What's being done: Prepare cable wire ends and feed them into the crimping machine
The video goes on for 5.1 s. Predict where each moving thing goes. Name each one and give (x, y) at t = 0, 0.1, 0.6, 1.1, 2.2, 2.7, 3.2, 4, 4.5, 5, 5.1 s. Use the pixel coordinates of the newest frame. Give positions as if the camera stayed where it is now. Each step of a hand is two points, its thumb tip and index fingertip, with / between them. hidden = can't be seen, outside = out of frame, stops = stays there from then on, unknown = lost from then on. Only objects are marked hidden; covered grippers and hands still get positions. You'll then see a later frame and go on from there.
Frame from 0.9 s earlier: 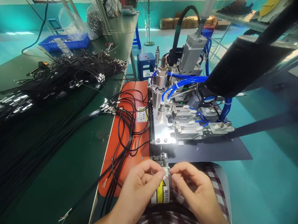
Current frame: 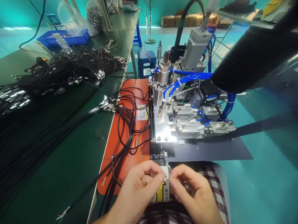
black cable with stripped wire ends: (165, 177) (165, 178) (166, 180) (167, 195) (163, 176) (162, 176) (162, 175) (163, 155) (164, 154) stops
left hand: (168, 172)/(161, 181) (168, 174)/(161, 182) (169, 178)/(163, 186) (168, 192)/(162, 199) (166, 173)/(162, 179) (168, 173)/(160, 183) (167, 170)/(160, 180) (156, 162)/(163, 157) (158, 162)/(164, 154) stops
right hand: (170, 179)/(171, 186) (171, 178)/(173, 183) (169, 180)/(172, 188) (170, 191)/(171, 195) (165, 174)/(167, 180) (167, 173)/(168, 180) (167, 174)/(166, 179) (169, 152)/(169, 159) stops

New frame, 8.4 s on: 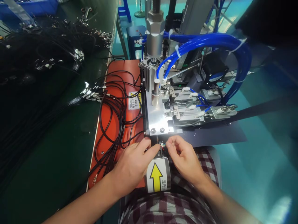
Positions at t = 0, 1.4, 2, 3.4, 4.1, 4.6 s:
left hand: (151, 155)/(159, 147) (150, 154)/(159, 146) (148, 153)/(157, 147) (151, 154)/(157, 148) (151, 154)/(158, 148) (145, 157)/(156, 146)

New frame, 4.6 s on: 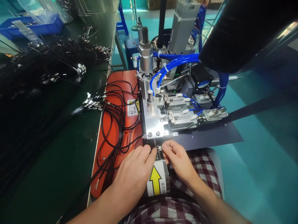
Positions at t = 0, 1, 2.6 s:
black cable with stripped wire ends: (157, 148) (158, 148) (145, 149)
left hand: (145, 161)/(155, 150) (147, 161)/(158, 150) (133, 168)/(133, 151)
right hand: (162, 144)/(164, 151) (163, 143)/(163, 151) (183, 151)/(179, 156)

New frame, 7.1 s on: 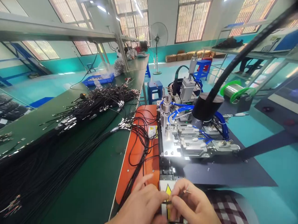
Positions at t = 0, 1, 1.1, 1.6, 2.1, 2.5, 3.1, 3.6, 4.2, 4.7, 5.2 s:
black cable with stripped wire ends: (166, 200) (175, 196) (178, 193) (179, 187) (173, 192) (178, 192) (179, 188) (179, 187) (179, 186) (178, 188) (178, 182)
left hand: (156, 202)/(163, 199) (183, 196)/(180, 194) (183, 194)/(181, 197) (180, 188)/(182, 195) (184, 191)/(180, 189) (179, 181)/(175, 195) (182, 184)/(178, 191) (182, 186)/(178, 192) (182, 185)/(178, 192) (182, 188)/(178, 194) (178, 180)/(175, 183)

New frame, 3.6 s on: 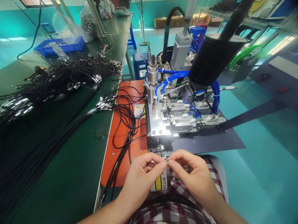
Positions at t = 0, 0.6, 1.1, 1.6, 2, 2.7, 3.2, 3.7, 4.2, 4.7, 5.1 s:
black cable with stripped wire ends: (166, 163) (165, 162) (165, 164) (165, 159) (163, 148) stops
left hand: (168, 163)/(165, 167) (169, 161)/(164, 167) (168, 164)/(164, 169) (164, 157)/(162, 159) (156, 154)/(162, 149) stops
right hand: (169, 160)/(169, 165) (170, 158)/(168, 160) (170, 164)/(173, 168) (169, 154)/(173, 162) (167, 146)/(170, 153) (168, 147)/(170, 153) (169, 148)/(170, 152) stops

